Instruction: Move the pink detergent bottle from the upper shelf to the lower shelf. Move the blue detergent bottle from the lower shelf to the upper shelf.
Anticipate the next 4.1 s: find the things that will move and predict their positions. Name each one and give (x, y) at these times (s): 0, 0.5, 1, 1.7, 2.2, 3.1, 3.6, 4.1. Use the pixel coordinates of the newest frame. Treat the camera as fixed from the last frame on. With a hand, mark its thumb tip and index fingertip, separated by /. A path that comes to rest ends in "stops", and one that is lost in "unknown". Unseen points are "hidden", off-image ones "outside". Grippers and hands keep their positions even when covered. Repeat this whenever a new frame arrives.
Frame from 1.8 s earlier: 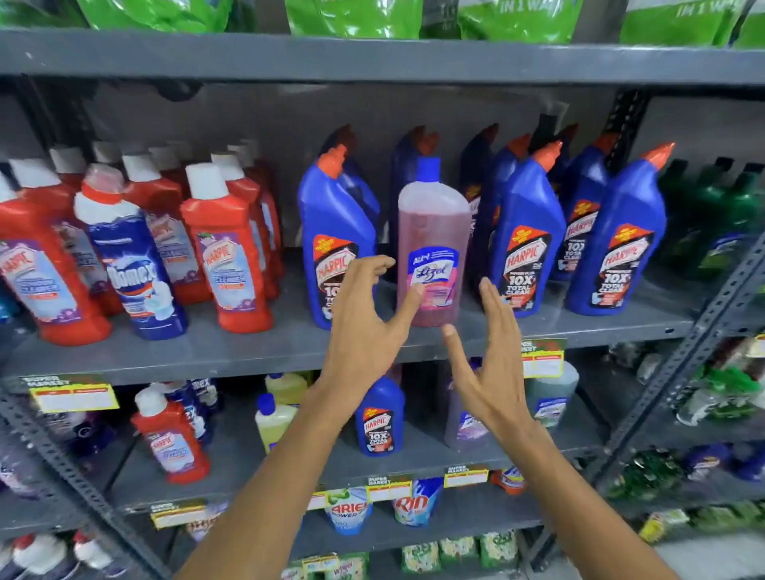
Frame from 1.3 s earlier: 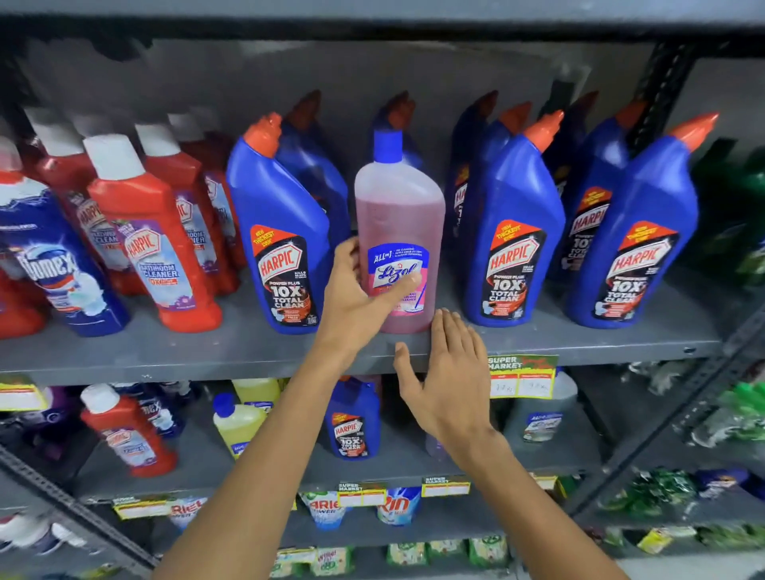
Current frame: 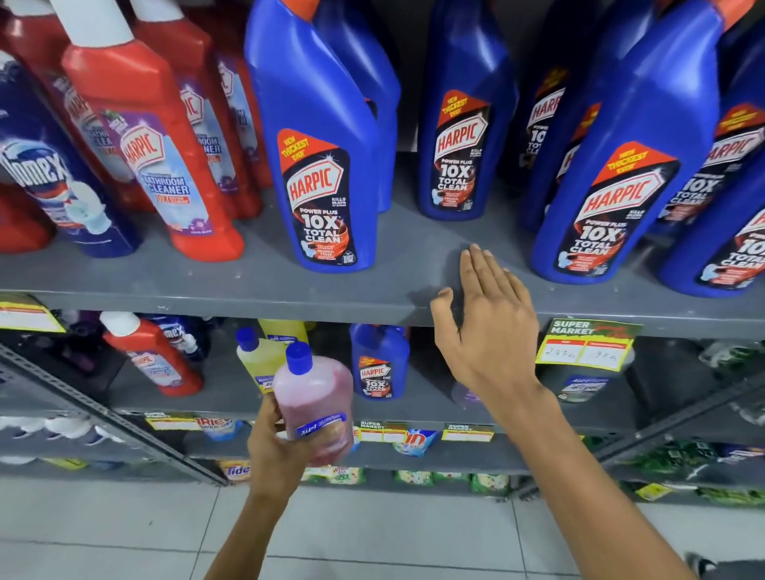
pink Lizol bottle with blue cap: (314, 407) (318, 375) (318, 365) (328, 366) stops
blue Harpic bottle with orange cap: (379, 359) (379, 359) (379, 359) (379, 359) (379, 359) (383, 375) (407, 347) (480, 135)
left hand: (343, 437)/(301, 385) (346, 390)/(301, 366) (342, 383)/(296, 359) (383, 411)/(361, 396) (374, 367)/(357, 335) (400, 392)/(383, 354) (423, 319)/(375, 218) (516, 117)/outside
right hand: (451, 290)/(476, 255) (452, 290)/(470, 254) (451, 289)/(467, 256) (434, 403)/(438, 361) (407, 412)/(426, 383) (410, 410)/(418, 385) (509, 369)/(507, 329) (502, 297)/(508, 267)

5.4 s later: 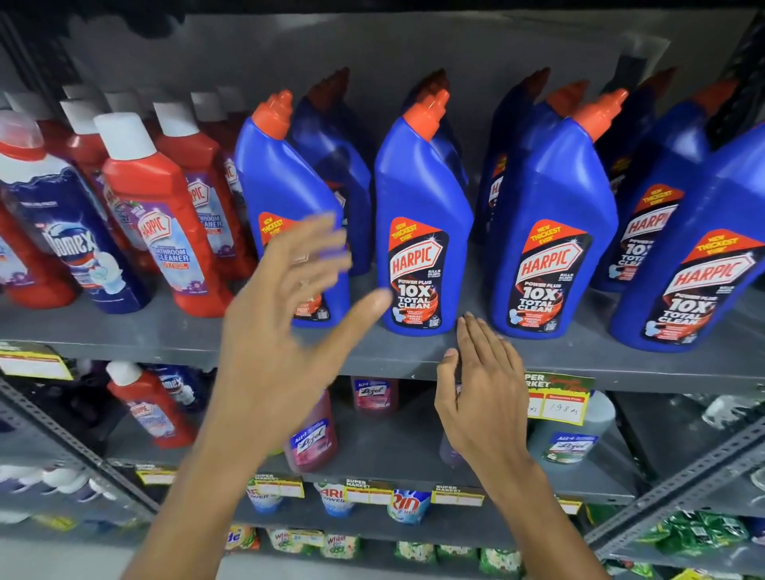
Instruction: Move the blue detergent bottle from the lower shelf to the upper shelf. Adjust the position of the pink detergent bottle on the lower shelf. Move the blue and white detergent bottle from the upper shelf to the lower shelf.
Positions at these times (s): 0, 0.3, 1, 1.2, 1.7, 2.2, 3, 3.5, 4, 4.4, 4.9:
pink Lizol bottle with blue cap: (312, 431) (312, 431) (309, 420) (326, 421) (368, 417) (367, 417) (324, 412) stops
blue and white Domex bottle: (66, 227) (66, 227) (66, 227) (66, 227) (66, 227) (66, 227) (66, 227) (66, 227) (83, 218) outside (49, 444)
left hand: (376, 306)/(333, 242) (305, 450)/(271, 423) (322, 429)/(293, 401) (329, 439)/(314, 400) (372, 426)/(356, 382) (363, 437)/(356, 387) (29, 376)/(20, 366) (38, 299)/(31, 269) (83, 238)/(67, 202) outside (50, 469)/(55, 424)
right hand: (457, 352)/(469, 324) (459, 352)/(470, 322) (459, 351)/(470, 321) (459, 349)/(471, 322) (459, 349)/(470, 320) (459, 350)/(468, 321) (104, 362)/(127, 313) (80, 343)/(119, 306) (107, 331)/(147, 303) (119, 327)/(149, 302) (116, 324)/(150, 301)

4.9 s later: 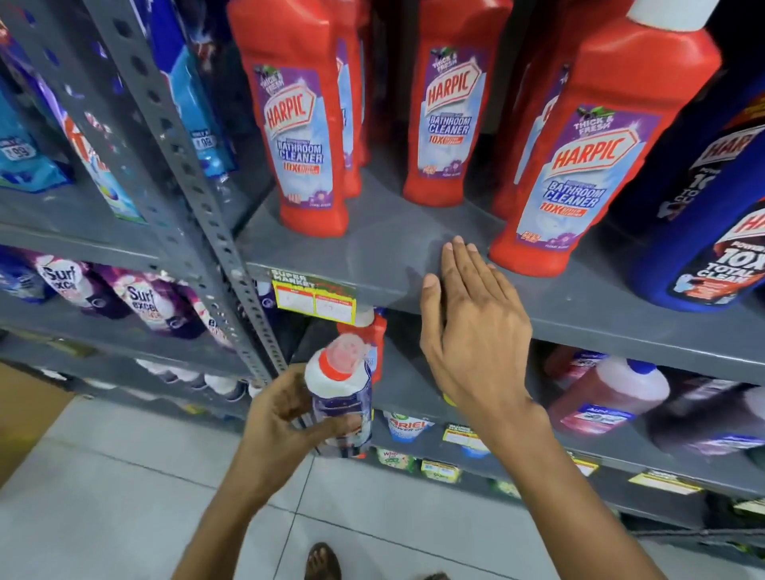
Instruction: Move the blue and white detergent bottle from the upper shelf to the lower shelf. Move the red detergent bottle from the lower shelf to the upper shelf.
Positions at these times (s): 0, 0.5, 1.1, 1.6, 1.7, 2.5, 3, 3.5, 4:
blue and white Domex bottle: (341, 395) (318, 358) (316, 345) stops
left hand: (358, 425)/(336, 370) (334, 375)/(313, 346) (333, 357)/(303, 336) (336, 385)/(301, 367) (335, 390)/(298, 373) (376, 414)/(364, 402) (389, 411)/(377, 389) (354, 398)/(328, 382) (323, 368)/(302, 353)

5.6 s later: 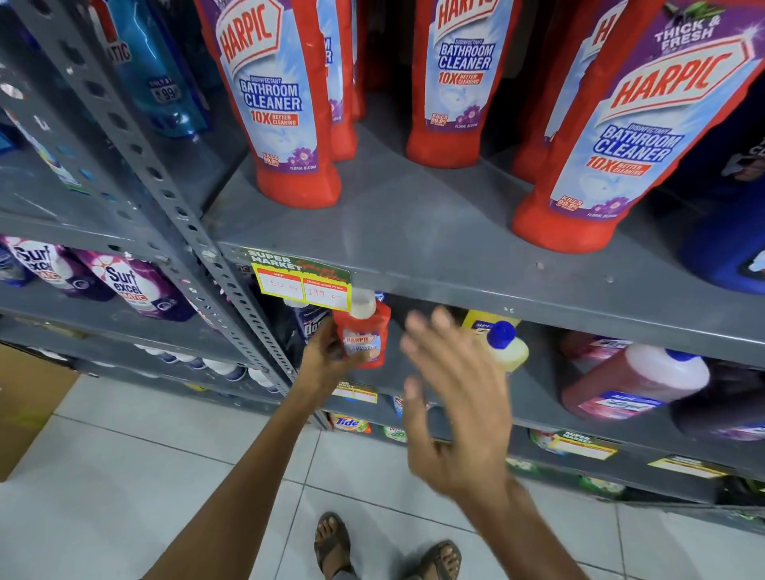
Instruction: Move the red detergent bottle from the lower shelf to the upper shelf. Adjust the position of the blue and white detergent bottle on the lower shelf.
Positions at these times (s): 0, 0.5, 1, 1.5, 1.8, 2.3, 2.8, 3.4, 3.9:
blue and white Domex bottle: (311, 321) (311, 321) (311, 321) (311, 321) (311, 321) (311, 321) (311, 321) (317, 317) (349, 325)
red Harpic bottle with white cap: (362, 331) (372, 245) (395, 28) (429, 62) (429, 63) (436, 79) stops

